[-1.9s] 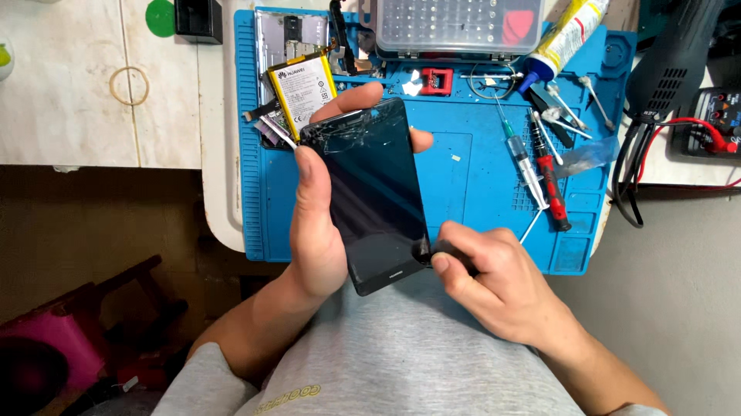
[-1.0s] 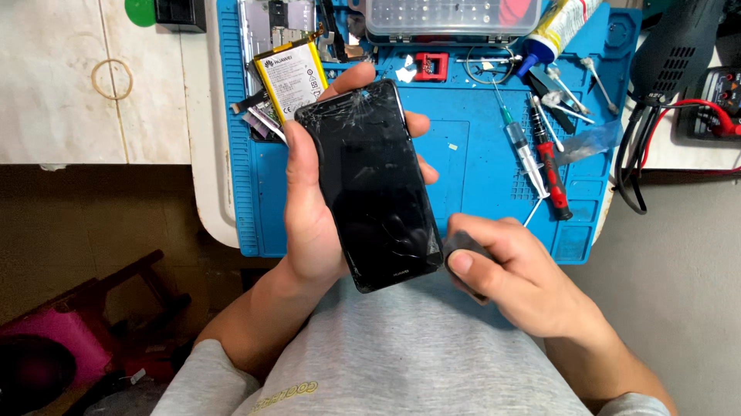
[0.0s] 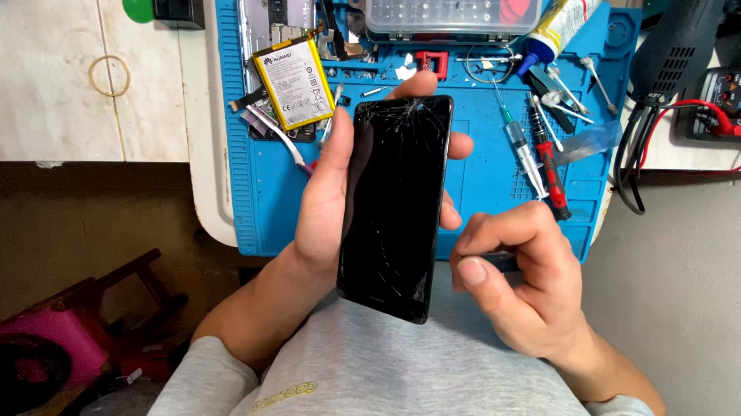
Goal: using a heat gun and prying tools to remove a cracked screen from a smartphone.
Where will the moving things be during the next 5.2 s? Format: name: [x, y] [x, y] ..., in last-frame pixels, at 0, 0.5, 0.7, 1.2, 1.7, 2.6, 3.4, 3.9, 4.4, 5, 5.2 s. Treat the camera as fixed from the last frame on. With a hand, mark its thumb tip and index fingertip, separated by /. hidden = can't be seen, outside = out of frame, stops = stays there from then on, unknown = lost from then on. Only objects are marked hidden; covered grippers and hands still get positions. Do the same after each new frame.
cracked black smartphone screen: [394, 208] [401, 222] [404, 231] [411, 237] [409, 236] [410, 245] [410, 239] [399, 241] [407, 233] [403, 230] [399, 228]
flat dark prying card: [493, 262] [518, 228] [523, 213] [520, 216] [511, 215] [501, 222] [485, 200] [484, 203] [478, 195] [460, 202] [454, 208]
left hand: [337, 112]/[426, 82] [331, 129]/[435, 99] [331, 166]/[438, 131] [334, 251]/[430, 178] [354, 271]/[425, 179] [383, 296]/[429, 194] [361, 233]/[422, 165] [348, 221]/[420, 159] [345, 204]/[421, 148] [350, 191]/[420, 146] [344, 184]/[413, 141]
right hand: [471, 264]/[478, 251] [499, 233]/[504, 227] [502, 207]/[516, 206] [483, 205]/[507, 211] [478, 202]/[506, 209] [471, 211]/[500, 217] [456, 188]/[498, 208] [455, 197]/[488, 214] [468, 203]/[472, 221] [462, 206]/[478, 216] [458, 213]/[477, 224]

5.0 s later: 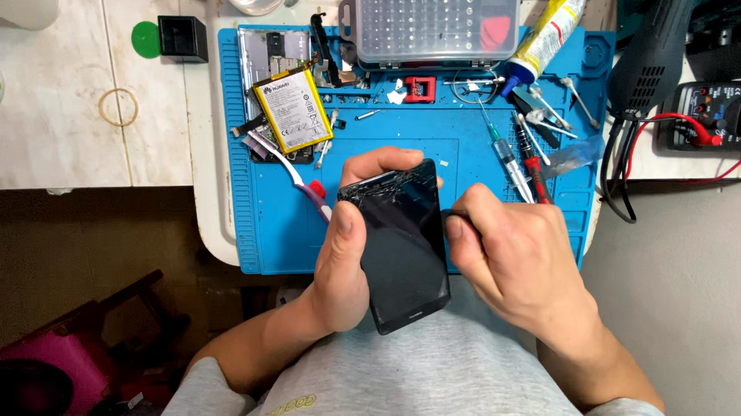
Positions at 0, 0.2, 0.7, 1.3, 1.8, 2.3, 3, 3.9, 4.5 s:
cracked black smartphone screen: [398, 245] [395, 243] [396, 235] [398, 228] [389, 225] [388, 240] [383, 224] [379, 215] [386, 222]
flat dark prying card: [454, 216] [449, 223] [457, 238] [463, 268] [459, 270] [455, 248] [462, 263] [472, 272] [464, 266]
left hand: [347, 210]/[412, 166] [342, 204]/[406, 162] [332, 186]/[402, 146] [341, 149]/[418, 126] [322, 163]/[402, 128] [333, 185]/[405, 150] [318, 165]/[386, 137] [309, 159]/[373, 128] [320, 164]/[385, 135]
right hand: [456, 221]/[472, 230] [452, 227]/[471, 237] [453, 244]/[468, 254] [461, 261]/[481, 288] [448, 258]/[472, 286] [456, 232]/[465, 263] [452, 262]/[472, 285] [456, 271]/[484, 291] [450, 260]/[474, 284]

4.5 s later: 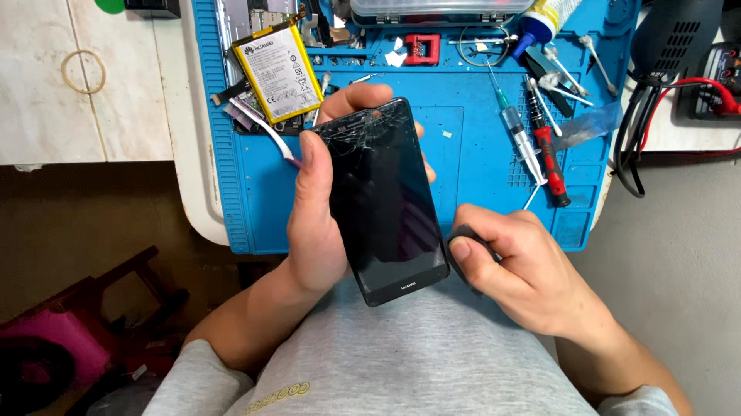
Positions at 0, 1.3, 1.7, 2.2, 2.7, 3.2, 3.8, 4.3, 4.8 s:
cracked black smartphone screen: [383, 202] [398, 220] [396, 217] [411, 229] [401, 222] [383, 214] [389, 219] [388, 211] [383, 214]
flat dark prying card: [468, 247] [459, 211] [458, 202] [472, 181] [468, 180] [459, 219] [463, 219] [464, 215] [444, 208]
left hand: [306, 137]/[383, 101] [374, 153]/[426, 133] [383, 153]/[424, 131] [386, 150]/[432, 143] [352, 133]/[414, 128] [307, 122]/[391, 115] [323, 124]/[408, 121] [326, 102]/[414, 109] [325, 96]/[406, 97]
right hand: [453, 241]/[477, 266] [455, 192]/[462, 226] [455, 180]/[460, 213] [471, 168]/[478, 199] [449, 173]/[471, 201] [438, 219]/[468, 242] [450, 200]/[458, 230] [446, 193]/[461, 221] [439, 220]/[431, 224]

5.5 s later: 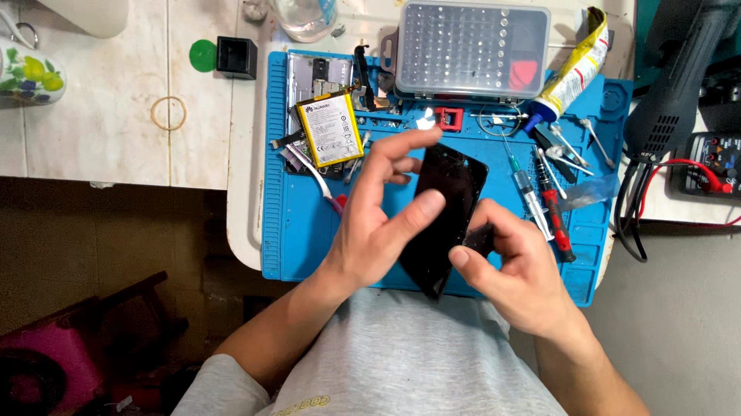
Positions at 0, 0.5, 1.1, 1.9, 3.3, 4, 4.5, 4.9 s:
cracked black smartphone screen: [441, 222] [441, 210] [436, 218] [438, 227] [446, 230] [449, 217] [455, 219] [465, 229]
flat dark prying card: [478, 240] [470, 243] [472, 244] [477, 250] [527, 251] [537, 240] [552, 240] hidden
left hand: [427, 193]/[430, 138] [446, 217]/[461, 164] [445, 233]/[454, 190] [451, 248]/[457, 223] [467, 260]/[453, 175] [451, 241]/[426, 171] [413, 260]/[341, 194] [397, 244]/[344, 228]
right hand: [456, 248]/[475, 254] [447, 248]/[465, 249] [438, 252]/[453, 246] [444, 253]/[467, 246] [496, 264]/[495, 244] [504, 252]/[509, 249] [533, 255]/[536, 234] [517, 257]/[523, 242]

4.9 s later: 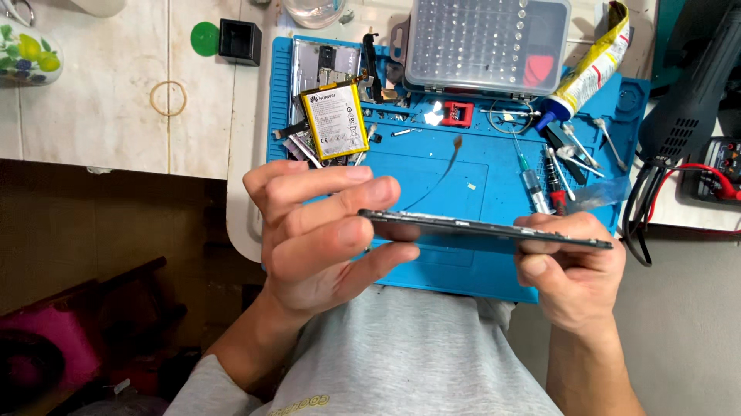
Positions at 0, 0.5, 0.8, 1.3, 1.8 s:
cracked black smartphone screen: [480, 232] [460, 220] [446, 224] [451, 246] [458, 235]
left hand: [410, 247]/[358, 230] [439, 256]/[356, 175] [466, 318]/[404, 122] [463, 367]/[447, 139] [462, 308]/[447, 147]
right hand: [531, 261]/[537, 246] [501, 260]/[516, 253] [449, 305]/[513, 305] [445, 342]/[494, 328] [467, 346]/[481, 308]

